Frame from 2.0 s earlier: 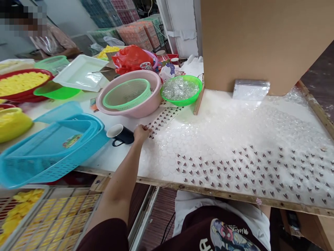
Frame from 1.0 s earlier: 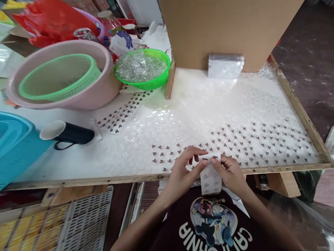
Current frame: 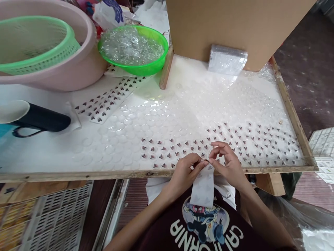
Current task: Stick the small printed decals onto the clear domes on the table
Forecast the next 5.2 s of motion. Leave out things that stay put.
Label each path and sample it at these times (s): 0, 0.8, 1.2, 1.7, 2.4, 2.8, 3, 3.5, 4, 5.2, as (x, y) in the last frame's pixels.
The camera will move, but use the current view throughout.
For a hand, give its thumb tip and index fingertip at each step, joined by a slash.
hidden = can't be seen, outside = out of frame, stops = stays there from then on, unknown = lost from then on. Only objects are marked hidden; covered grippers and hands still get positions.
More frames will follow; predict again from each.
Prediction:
white strip of printed decals: (204, 185) (201, 189) (200, 188) (201, 190) (199, 188) (194, 170) (189, 171) (191, 165) (187, 178) (196, 178)
left hand: (206, 161)/(198, 170) (205, 166)/(198, 175) (204, 165)/(197, 174) (204, 166)/(197, 175) (199, 166)/(197, 173) (193, 158)/(193, 157) (195, 158)/(195, 146) (194, 157)/(193, 148) (195, 157)/(193, 163) (195, 166)/(185, 176)
right hand: (212, 159)/(212, 146) (206, 133)/(208, 124) (206, 133)/(203, 125) (198, 133)/(197, 135) (198, 135)/(196, 132) (197, 142)/(194, 142) (192, 160)/(187, 155) (197, 154)/(201, 159) (203, 160)/(205, 164) (201, 155)/(206, 143)

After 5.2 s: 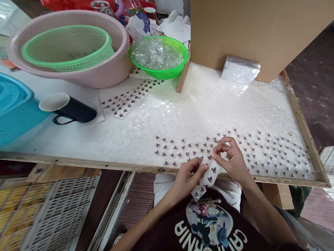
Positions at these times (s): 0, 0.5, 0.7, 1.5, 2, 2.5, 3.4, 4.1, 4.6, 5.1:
small printed decal: (211, 157) (202, 139) (200, 139) hidden hidden hidden hidden hidden hidden hidden
left hand: (207, 165)/(197, 175) (211, 171)/(201, 180) (210, 170)/(201, 180) (209, 171)/(200, 180) (208, 169)/(199, 178) (205, 160)/(196, 169) (207, 162)/(197, 171) (207, 159)/(200, 168) (209, 160)/(203, 166) (211, 161)/(204, 169)
right hand: (214, 155)/(219, 144) (203, 137)/(207, 128) (203, 138)/(204, 128) (194, 138)/(194, 139) (193, 139)/(192, 135) (217, 151)/(215, 154) (202, 142)/(202, 144) (213, 162)/(213, 160) (215, 162)/(214, 161) (216, 158)/(219, 146)

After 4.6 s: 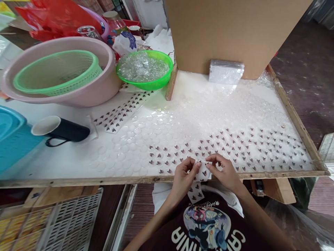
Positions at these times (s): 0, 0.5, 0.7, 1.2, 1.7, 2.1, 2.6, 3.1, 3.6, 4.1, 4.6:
white strip of printed decals: (200, 178) (203, 180) (203, 180) (202, 178) (202, 178) (202, 178) (200, 176) (195, 173) (196, 176) (196, 175) (195, 178)
small printed decal: hidden (204, 162) (205, 159) (206, 133) hidden hidden hidden hidden hidden hidden hidden
left hand: (201, 163)/(196, 170) (204, 164)/(198, 173) (203, 164)/(197, 174) (201, 165)/(195, 175) (200, 165)/(195, 175) (201, 166)/(196, 176) (199, 164)/(194, 176) (193, 160)/(188, 170) (196, 161)/(196, 160) (195, 159)/(192, 167) (193, 158)/(189, 169)
right hand: (207, 165)/(206, 163) (208, 161)/(209, 148) (207, 155)/(213, 144) (208, 132)/(208, 122) (208, 133)/(205, 125) (201, 133)/(201, 134) (199, 134)/(199, 132) (205, 145)/(205, 146) (200, 160)/(202, 162) (200, 161)/(201, 160) (202, 157)/(202, 158)

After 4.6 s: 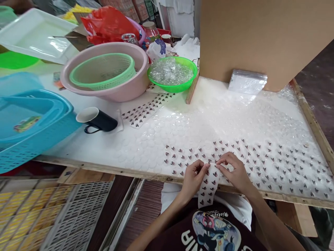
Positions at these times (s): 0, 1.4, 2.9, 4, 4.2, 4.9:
small printed decal: (215, 165) (208, 145) hidden hidden hidden hidden
right hand: (218, 164)/(218, 166) (210, 144)/(210, 134) (202, 142)/(201, 140) (214, 167)/(213, 167) (215, 166)/(215, 167) (210, 150)/(213, 140)

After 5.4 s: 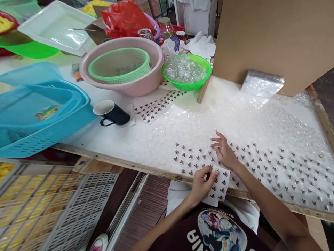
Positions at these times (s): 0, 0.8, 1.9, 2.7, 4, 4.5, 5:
small printed decal: hidden hidden hidden hidden hidden (220, 166) (224, 138)
left hand: (217, 172)/(210, 181) (217, 172)/(210, 182) (217, 173)/(211, 183) (217, 173)/(211, 183) (218, 168)/(215, 173) (219, 168)/(212, 178) (220, 170)/(212, 180)
right hand: (215, 147)/(216, 133) (205, 144)/(202, 134) (206, 143)/(205, 134) (198, 144)/(197, 145) (226, 168)/(224, 166) (223, 166)/(224, 155) (227, 137)/(232, 127)

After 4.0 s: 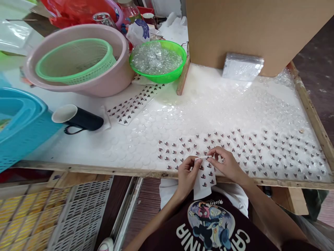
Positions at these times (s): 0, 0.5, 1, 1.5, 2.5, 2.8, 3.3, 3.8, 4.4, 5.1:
small printed decal: hidden (203, 158) (206, 130) hidden hidden hidden hidden hidden hidden hidden
small printed decal: hidden hidden hidden hidden hidden hidden hidden hidden (208, 155) (213, 128)
left hand: (201, 160)/(200, 165) (202, 160)/(197, 171) (203, 162)/(197, 173) (201, 162)/(195, 174) (202, 162)/(196, 173) (201, 162)/(196, 173) (201, 161)/(195, 173) (204, 162)/(203, 161) (204, 161)/(201, 170) (204, 163)/(197, 173)
right hand: (209, 159)/(208, 158) (205, 158)/(206, 146) (209, 128)/(214, 117) (206, 129)/(202, 119) (223, 126)/(222, 128) (221, 129)/(219, 129) (220, 132)/(220, 135) (209, 161)/(213, 164) (209, 155)/(208, 148) (214, 126)/(217, 118)

